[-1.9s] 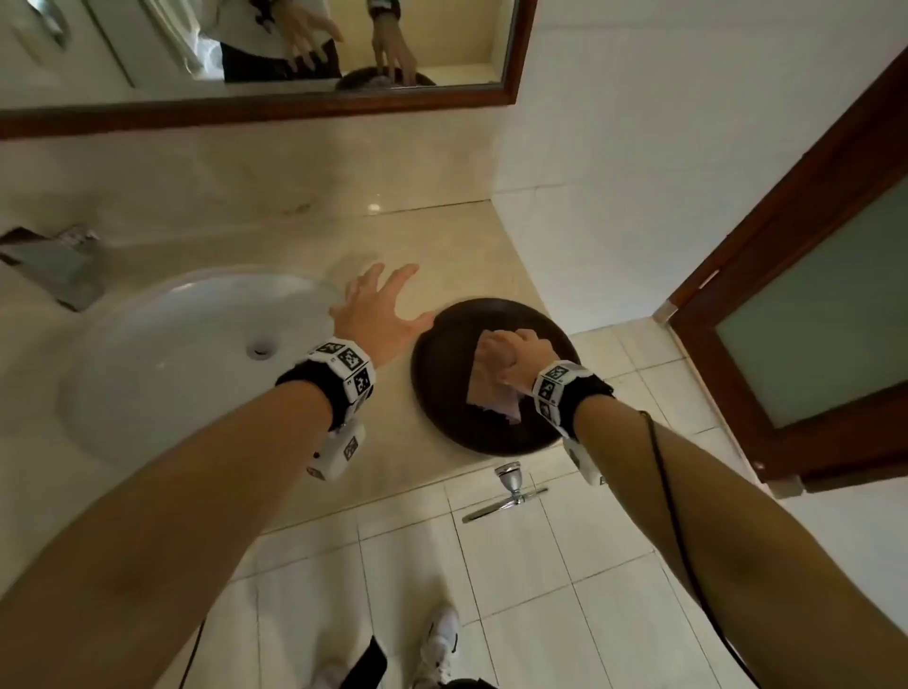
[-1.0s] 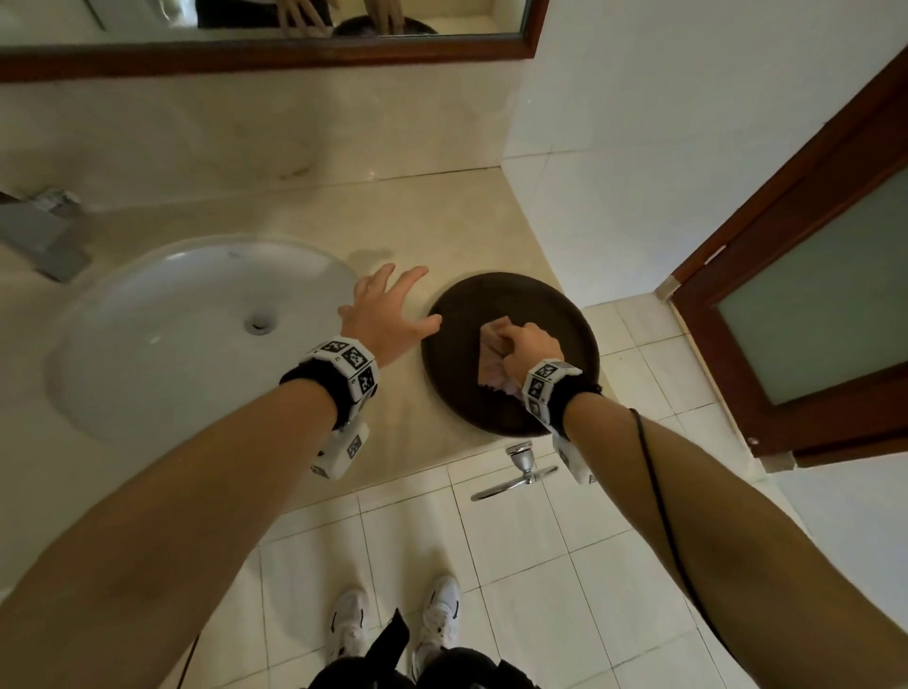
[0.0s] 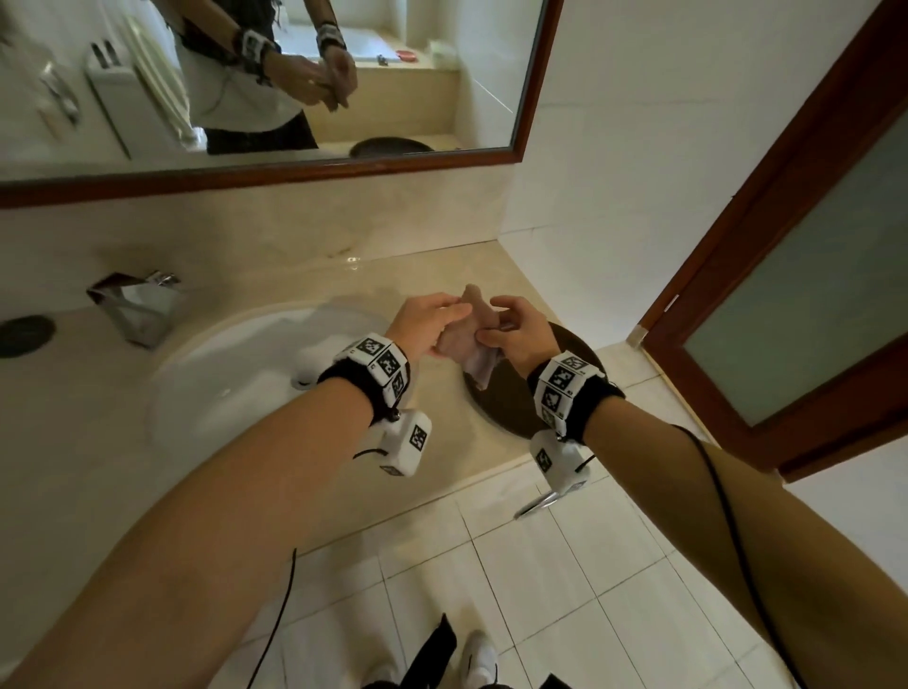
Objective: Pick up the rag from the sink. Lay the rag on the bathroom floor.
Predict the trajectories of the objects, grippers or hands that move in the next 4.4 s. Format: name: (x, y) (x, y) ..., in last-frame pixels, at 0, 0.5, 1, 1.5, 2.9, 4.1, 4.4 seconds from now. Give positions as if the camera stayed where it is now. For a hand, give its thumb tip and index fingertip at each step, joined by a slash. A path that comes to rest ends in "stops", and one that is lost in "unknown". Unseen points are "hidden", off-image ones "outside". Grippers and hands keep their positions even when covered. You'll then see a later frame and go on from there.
pinkish-brown rag: (471, 337) (479, 356) (630, 419) outside outside outside outside
left hand: (470, 307)/(470, 306) (476, 327)/(480, 330) (642, 392)/(634, 388) outside/(895, 565) outside outside outside
right hand: (479, 336)/(492, 305) (503, 331)/(504, 335) (643, 398)/(650, 411) outside outside outside outside

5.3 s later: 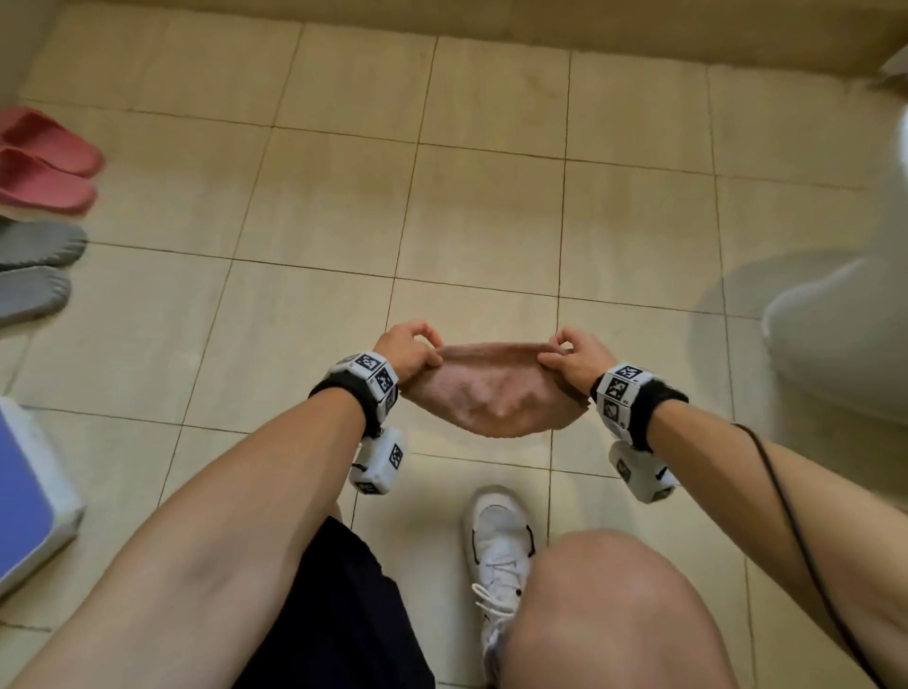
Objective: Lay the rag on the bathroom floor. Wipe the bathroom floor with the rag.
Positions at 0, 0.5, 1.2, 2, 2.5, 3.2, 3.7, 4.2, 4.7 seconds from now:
pinkish-brown rag: (494, 386) (487, 349) (443, 303) (549, 360) (426, 351) (519, 420) (433, 402) (538, 450) (485, 349)
left hand: (439, 361)/(440, 350) (442, 330)/(441, 296) (380, 330)/(376, 282) (381, 374)/(383, 317) (350, 377)/(359, 322) (356, 412)/(376, 352) (359, 399)/(364, 348) (353, 413)/(351, 355) (352, 356)/(338, 312)
right hand: (538, 353)/(547, 354) (523, 334)/(535, 305) (405, 315)/(427, 283) (515, 356)/(549, 336) (386, 367)/(408, 332) (479, 416)/(521, 392) (398, 425)/(423, 381) (497, 450)/(541, 421) (445, 350)/(483, 324)

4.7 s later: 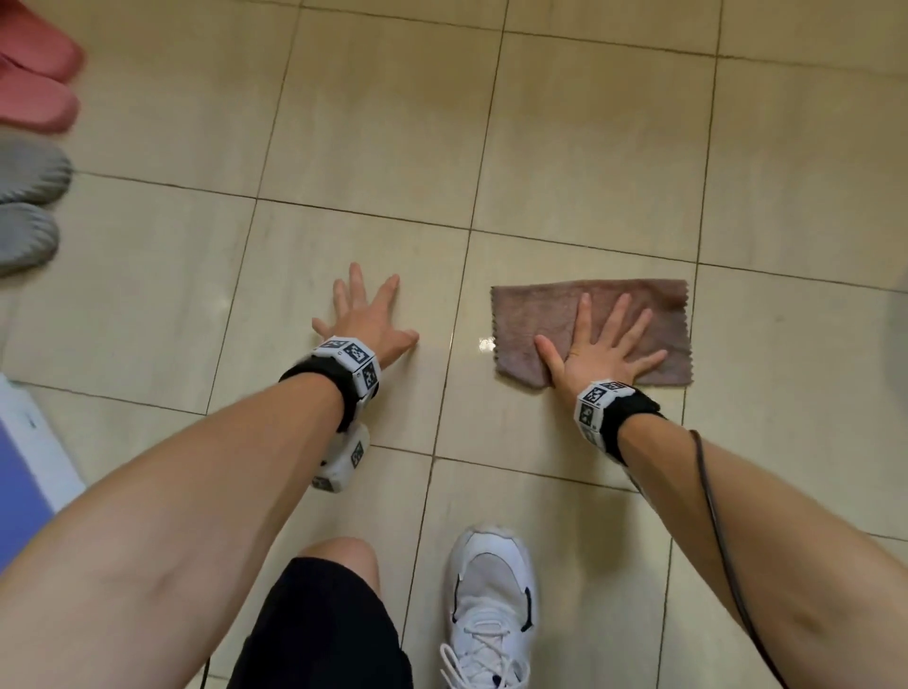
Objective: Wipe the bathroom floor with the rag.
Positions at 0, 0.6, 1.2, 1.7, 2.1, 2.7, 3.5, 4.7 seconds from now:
pinkish-brown rag: (592, 332) (399, 225) (304, 229) (491, 325) (405, 290) (279, 262) (453, 429) (359, 418)
left hand: (413, 336)/(394, 275) (265, 306)/(233, 286) (263, 313)/(234, 286) (269, 345)/(224, 289) (220, 373)/(203, 324) (215, 376)/(204, 321) (251, 495)/(196, 430) (255, 489)/(191, 431)
right hand: (538, 333)/(588, 297) (350, 243)/(389, 199) (262, 258)/(291, 210) (440, 337)/(491, 296) (356, 305)/(399, 258) (236, 297)/(267, 243) (405, 448)/(447, 394) (310, 445)/(350, 386)

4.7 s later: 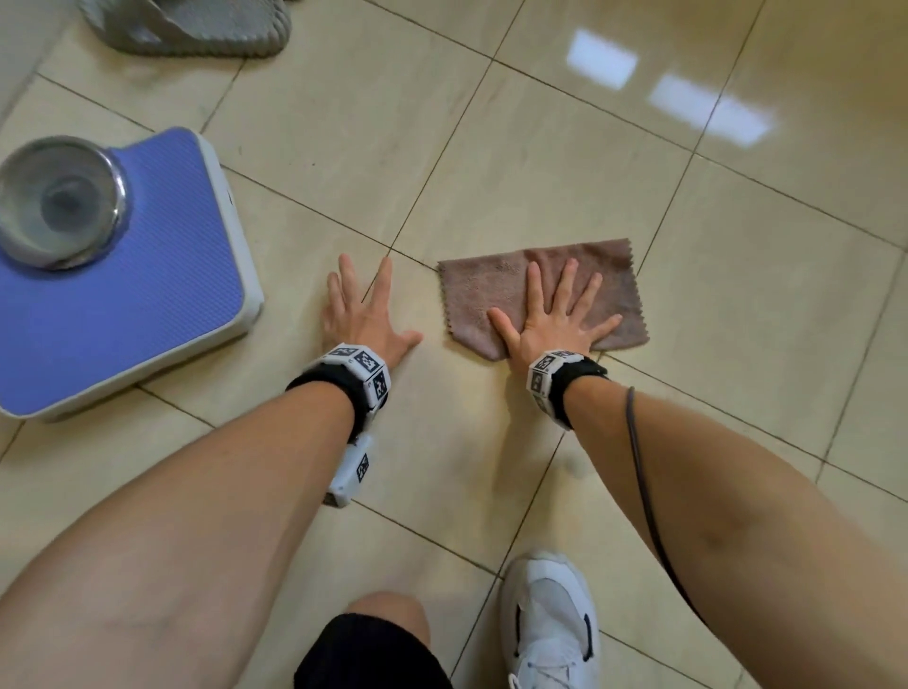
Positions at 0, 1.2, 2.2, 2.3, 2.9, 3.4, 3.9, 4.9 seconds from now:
pinkish-brown rag: (542, 297) (452, 289) (507, 377) (462, 349) (425, 350) (558, 449) (379, 382) (584, 505)
left hand: (419, 334)/(383, 256) (394, 415)/(340, 332) (361, 445)/(323, 371) (364, 447)/(323, 370) (366, 458)/(322, 373) (336, 478)/(308, 379) (250, 480)/(255, 391) (457, 512)/(472, 418)
right hand: (491, 306)/(536, 267) (401, 305)/(443, 260) (455, 389)/(499, 339) (410, 368)/(450, 314) (383, 381)/(406, 327) (510, 464)/(551, 412) (328, 413)/(364, 352) (533, 525)/(580, 468)

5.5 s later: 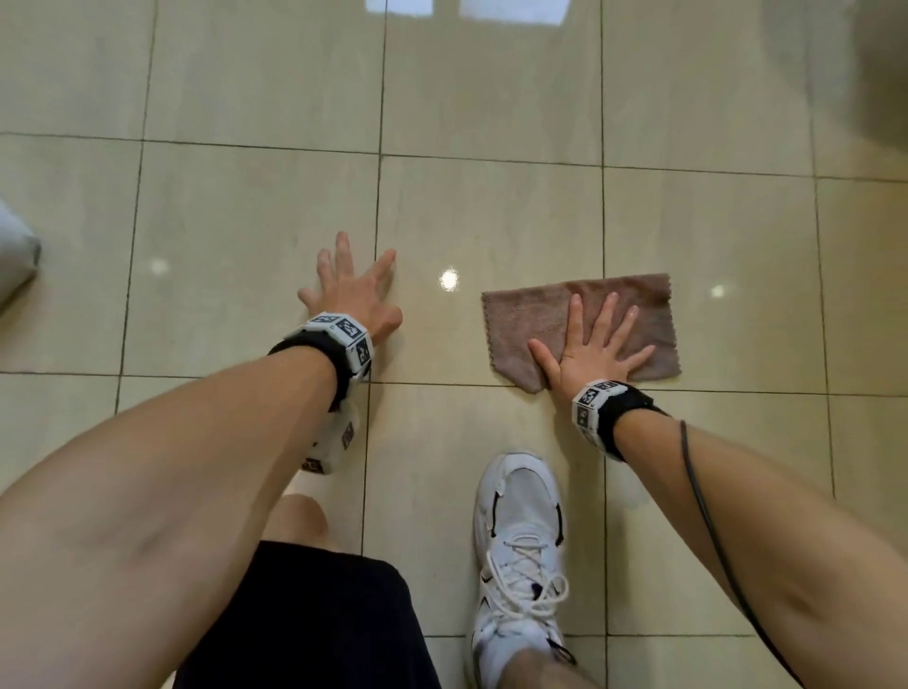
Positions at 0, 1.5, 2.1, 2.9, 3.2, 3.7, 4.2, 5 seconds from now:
pinkish-brown rag: (580, 331) (483, 237) (587, 233) (457, 187) (550, 259) (700, 355) (745, 311) (770, 262)
left hand: (380, 323)/(390, 252) (371, 255)/(370, 228) (423, 232)/(370, 184) (413, 244)/(357, 190) (484, 274)/(451, 191) (601, 338)/(603, 258) (576, 293)/(588, 209) (615, 193)/(592, 157)
right hand: (529, 337)/(577, 296) (435, 257)/(473, 207) (537, 229)/(590, 204) (414, 208)/(445, 163) (504, 271)/(537, 225) (658, 356)/(700, 320) (698, 293)/(747, 278) (731, 252)/(772, 228)

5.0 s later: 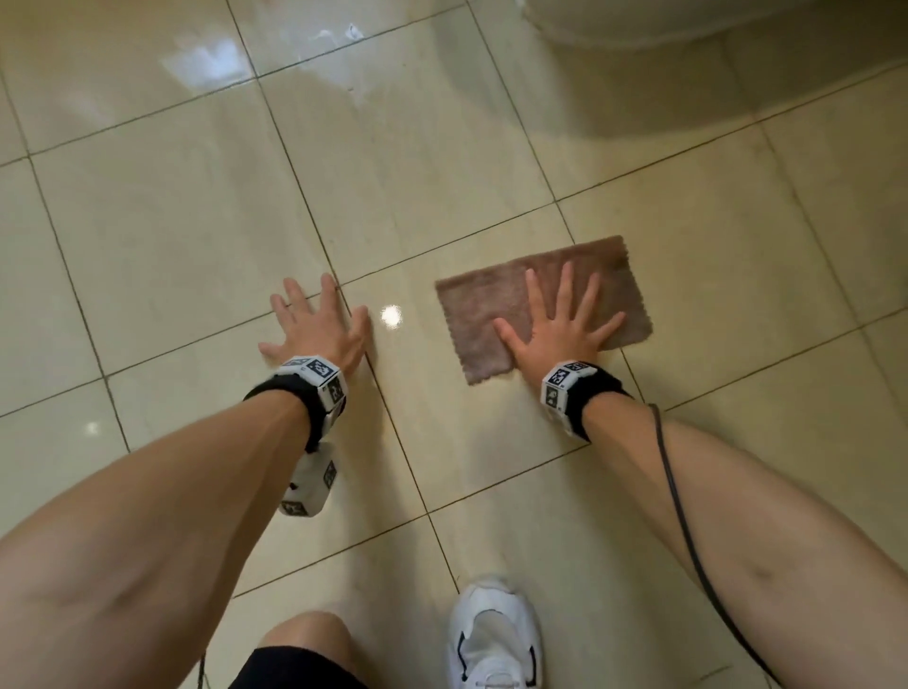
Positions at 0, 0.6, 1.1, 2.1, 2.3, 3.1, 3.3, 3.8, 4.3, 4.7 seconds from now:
pinkish-brown rag: (543, 308) (453, 275) (426, 275) (503, 219) (519, 214) (344, 166) (394, 164) (447, 119) (312, 84) (430, 60)
left hand: (361, 308)/(329, 276) (333, 307)/(324, 280) (332, 298)/(320, 279) (326, 316)/(300, 230) (326, 316)/(297, 228) (288, 236)/(248, 151) (309, 210)/(263, 143) (292, 171)/(269, 157) (294, 178)/(266, 161) (281, 182)/(252, 149)
right hand: (498, 317)/(535, 269) (407, 289)/(440, 237) (378, 296)/(404, 244) (451, 223)/(500, 184) (466, 211)/(517, 177) (290, 190)/(320, 134) (342, 178)/(382, 130) (391, 118)/(444, 84) (266, 105)/(281, 62) (382, 67)/(421, 30)

